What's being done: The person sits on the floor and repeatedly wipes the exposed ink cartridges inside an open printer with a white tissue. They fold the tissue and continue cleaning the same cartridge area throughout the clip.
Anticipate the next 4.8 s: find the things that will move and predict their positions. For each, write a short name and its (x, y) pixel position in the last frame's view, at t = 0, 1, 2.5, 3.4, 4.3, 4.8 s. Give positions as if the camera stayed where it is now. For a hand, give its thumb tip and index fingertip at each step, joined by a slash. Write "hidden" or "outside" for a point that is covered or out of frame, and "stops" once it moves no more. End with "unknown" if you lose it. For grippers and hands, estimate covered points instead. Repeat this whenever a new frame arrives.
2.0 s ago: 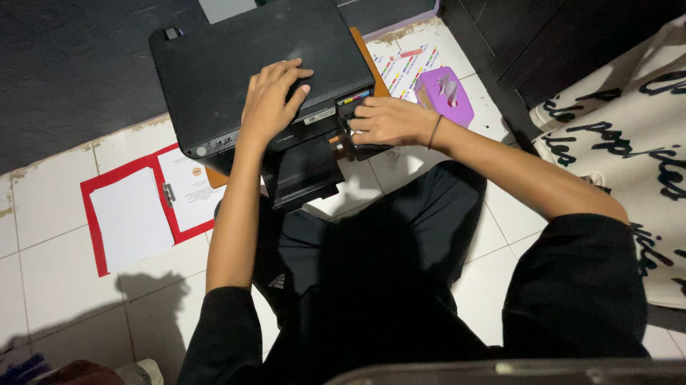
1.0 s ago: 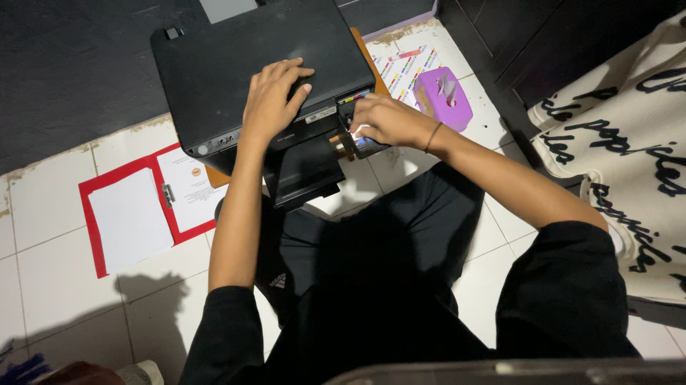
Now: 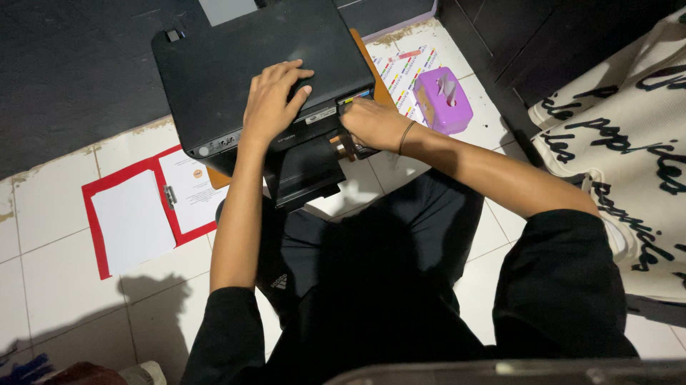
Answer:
white tissue: (355, 129) (358, 127) (357, 106) (351, 114) (353, 112) (372, 101)
left hand: (309, 90)/(309, 74) (309, 89)/(309, 74) (345, 97)/(345, 92) (335, 106)/(337, 101) (337, 111)/(349, 95) (355, 95)/(355, 79)
right hand: (349, 137)/(358, 129) (351, 134)/(352, 129) (380, 95)/(360, 86) (374, 89)/(351, 87) (362, 106)/(351, 100) (378, 102)/(373, 97)

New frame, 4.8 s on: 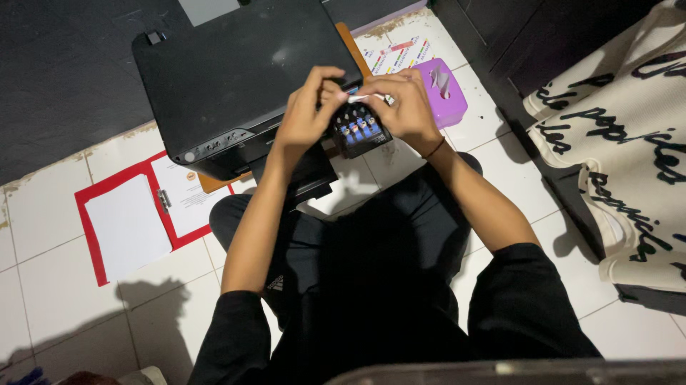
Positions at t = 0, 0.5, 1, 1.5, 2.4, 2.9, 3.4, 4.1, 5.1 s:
white tissue: (360, 98) (344, 124) (351, 121) (349, 124) (358, 117) (368, 132) (349, 101) (359, 111) (366, 116)
left hand: (342, 93)/(341, 76) (316, 90)/(317, 75) stops
right hand: (367, 99)/(361, 94) (357, 128)/(344, 124) (365, 120)/(355, 119) (360, 126)/(352, 126) (375, 118)/(360, 116) (378, 137)/(368, 139) (360, 108)/(347, 102) (373, 115)/(361, 114) (379, 116)/(363, 122)

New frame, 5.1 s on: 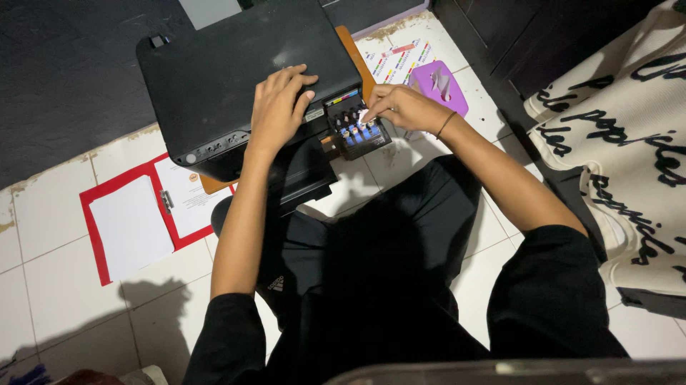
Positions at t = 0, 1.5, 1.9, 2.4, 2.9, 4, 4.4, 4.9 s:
white tissue: (366, 117) (351, 102) (329, 104) (356, 94) (385, 85) (403, 102) (393, 114) (389, 109)
black printer ink tank cover: (341, 94) (341, 94) (341, 94) (341, 94) (346, 92) (369, 115) (383, 124) (383, 124)
left hand: (311, 93)/(312, 78) (310, 92)/(312, 77) (311, 91)/(312, 76) (312, 92)/(314, 76) (335, 105)/(327, 76) (342, 107)/(335, 66) (340, 103)/(345, 66) (383, 122)/(374, 105)
right hand: (379, 117)/(363, 122) (368, 107)/(355, 105) (341, 113)/(330, 108) (366, 106)/(369, 103) (391, 82)/(383, 74) (411, 104)/(406, 89) (401, 118)/(394, 109) (396, 116)/(401, 105)

